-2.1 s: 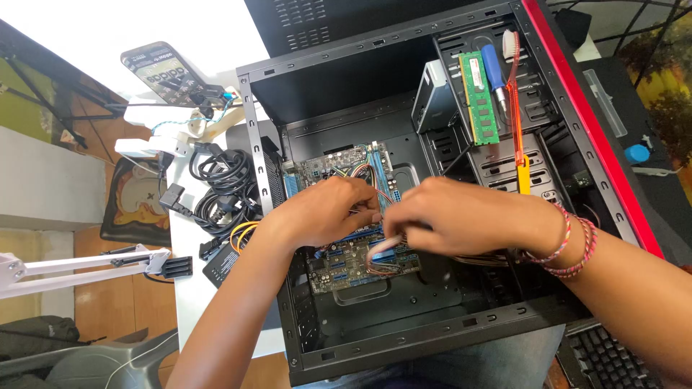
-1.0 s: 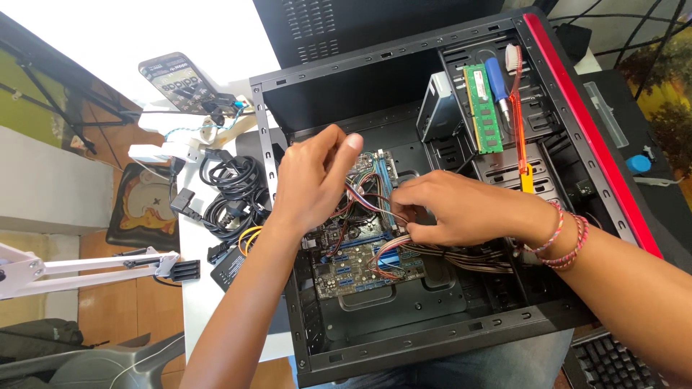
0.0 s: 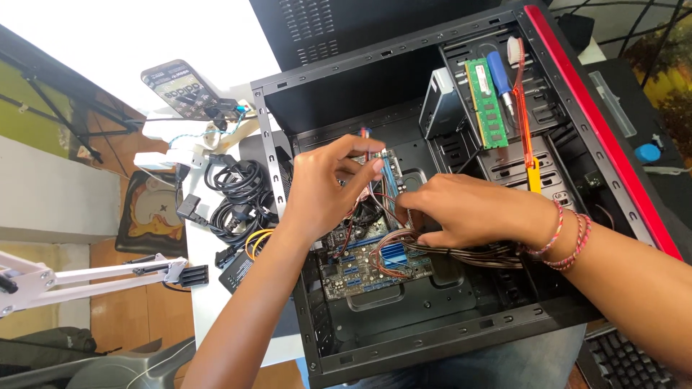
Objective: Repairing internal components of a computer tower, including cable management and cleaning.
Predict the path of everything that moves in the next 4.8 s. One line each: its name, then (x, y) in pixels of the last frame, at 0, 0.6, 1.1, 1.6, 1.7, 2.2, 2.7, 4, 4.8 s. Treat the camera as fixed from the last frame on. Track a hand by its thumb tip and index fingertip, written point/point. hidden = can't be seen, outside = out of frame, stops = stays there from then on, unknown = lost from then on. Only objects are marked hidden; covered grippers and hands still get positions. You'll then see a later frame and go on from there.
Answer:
multicolored wire bundle with black connectors: (391, 214) (393, 210) (389, 207) (389, 213) (390, 213) (393, 220) (392, 203) (392, 174) (392, 205)
left hand: (381, 164)/(379, 146) (376, 159)/(362, 158) (379, 184)/(370, 187) (377, 254)/(379, 225) (380, 260)/(381, 229) (379, 211)/(390, 197) (372, 168)/(381, 153) (407, 139)/(419, 124) (387, 159)/(392, 164)
right hand: (422, 244)/(404, 222) (420, 249)/(415, 212) (414, 232)/(413, 215) (416, 226)/(419, 216) (418, 229)/(407, 212) (422, 229)/(417, 230) (398, 227)/(393, 222) (440, 123)/(435, 106) (416, 150)/(415, 151)

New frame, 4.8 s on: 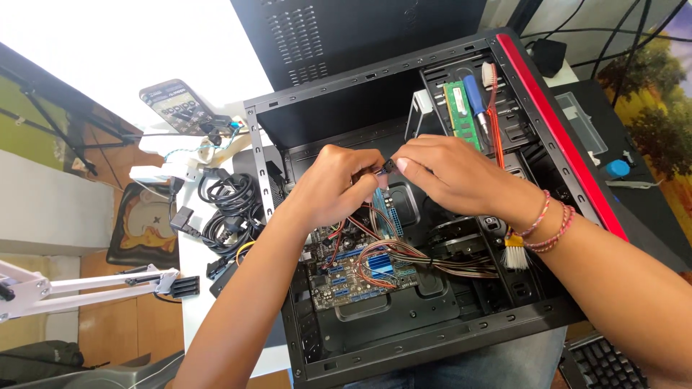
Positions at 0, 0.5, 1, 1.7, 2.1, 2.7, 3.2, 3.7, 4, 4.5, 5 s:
multicolored wire bundle with black connectors: (378, 219) (367, 227) (372, 231) (391, 207) (400, 170) (406, 176) (408, 176) (416, 223) (413, 241) (402, 239) (391, 268)
left hand: (373, 176)/(379, 180) (362, 176)/(372, 181) (363, 169)/(374, 180) (372, 159)/(366, 166) (364, 147)/(357, 159) (377, 258)/(382, 226) (385, 255)/(391, 219) (377, 270)/(374, 249) (375, 271)/(370, 253) (372, 267)/(358, 250) (372, 298)/(369, 266)
right hand: (401, 168)/(401, 168) (373, 225)/(349, 209) (387, 202)/(395, 183) (409, 204)/(411, 190) (400, 175)/(420, 175) (393, 179)/(399, 169) (389, 178)/(398, 169) (423, 236)/(453, 228) (425, 297)/(411, 285) (418, 300)/(421, 283) (407, 296)/(424, 292)

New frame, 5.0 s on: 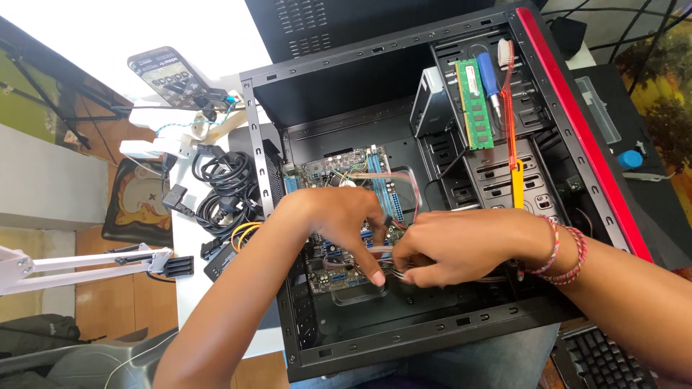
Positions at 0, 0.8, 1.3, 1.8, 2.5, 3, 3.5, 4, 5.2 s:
multicolored wire bundle with black connectors: (391, 254) (413, 254) (396, 189) (406, 162) (408, 223) (404, 234) (389, 231) (404, 251) (387, 222)
left hand: (371, 283)/(369, 251) (382, 232)/(387, 234) (386, 245)/(395, 213) (389, 245)/(413, 212) (387, 232)/(405, 225) (397, 237)/(395, 224) (384, 228)/(389, 210) (382, 226)/(389, 209) (363, 190)/(369, 185)
right hand: (407, 283)/(424, 279) (423, 276)/(436, 285) (399, 197)/(395, 199) (400, 164)/(389, 123) (413, 175)/(410, 191) (416, 258)/(403, 225) (422, 245)/(397, 239) (431, 254)/(423, 258) (422, 267)/(431, 256)

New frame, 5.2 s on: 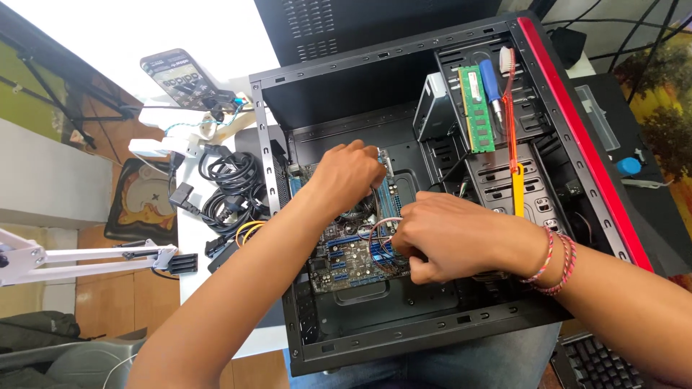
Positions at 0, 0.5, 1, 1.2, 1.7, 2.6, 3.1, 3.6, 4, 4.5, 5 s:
multicolored wire bundle with black connectors: (389, 221) (390, 236) (408, 223) (420, 193) (422, 160) (415, 174) (386, 241) (385, 237) (378, 243) (374, 246) (373, 254)
red toothbrush: (510, 107) (510, 107) (510, 107) (510, 107) (510, 107) (510, 107) (510, 107) (501, 109) (500, 104) (466, 87) (438, 116)
left hand: (365, 191)/(371, 186) (387, 209)/(388, 202) (376, 262)/(400, 224) (383, 245)/(384, 233) (385, 181)/(385, 165) (379, 132)/(373, 176) (381, 191)/(399, 181) (393, 151)/(404, 149) (390, 171)/(401, 165) (394, 163)/(394, 163) (388, 159)/(390, 148)
right hand: (423, 264)/(432, 254) (420, 279)/(417, 272) (403, 252)/(425, 243) (406, 211)/(394, 212) (433, 171)/(400, 178) (397, 181)/(396, 163) (387, 241)/(374, 221) (491, 93)/(508, 84) (491, 102)/(514, 92) (463, 103)/(481, 85) (437, 119)/(435, 115)

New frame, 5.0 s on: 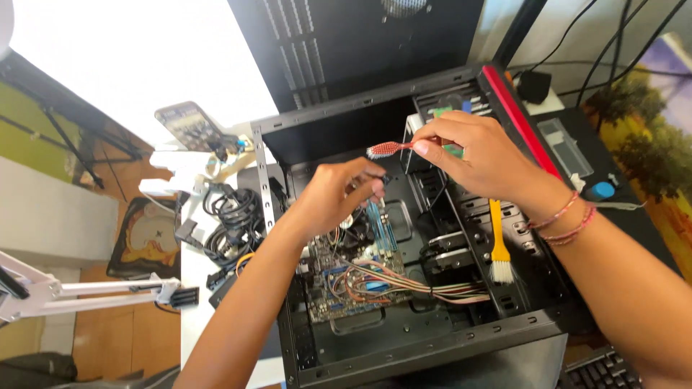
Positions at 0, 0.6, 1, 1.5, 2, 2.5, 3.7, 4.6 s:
red toothbrush: (419, 145) (424, 163) (424, 163) (425, 161) (427, 158) (428, 156) (425, 164) (429, 158)
left hand: (379, 184)/(381, 174) (373, 192)/(377, 183) (371, 193)/(377, 186) (371, 195)/(378, 186) (374, 196)/(379, 184) (374, 197)/(381, 181) (375, 195)/(384, 184) (376, 198)/(379, 189)
right hand: (420, 147)/(419, 143) (411, 177)/(417, 166) (406, 179)/(413, 167) (409, 182)/(412, 167) (415, 179)/(415, 162) (416, 176)/(416, 161) (413, 184)/(416, 169) (417, 177)/(423, 164)

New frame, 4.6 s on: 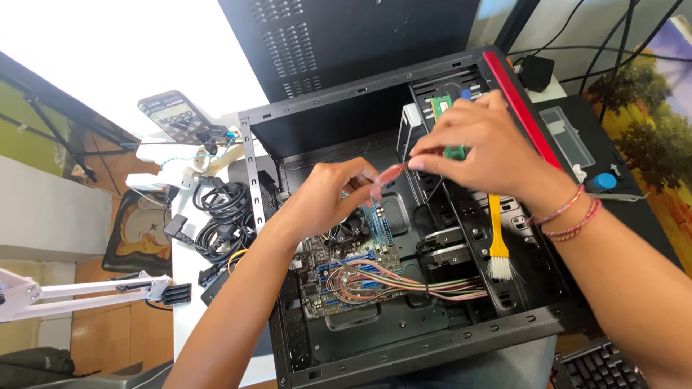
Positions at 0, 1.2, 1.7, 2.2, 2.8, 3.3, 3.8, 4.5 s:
right hand: (416, 172)/(423, 158) (413, 179)/(417, 164) (408, 179)/(416, 161) (412, 185)/(416, 164) (418, 186)/(420, 163) (408, 186)/(415, 166) (411, 184)/(418, 163) (413, 174)/(426, 158)

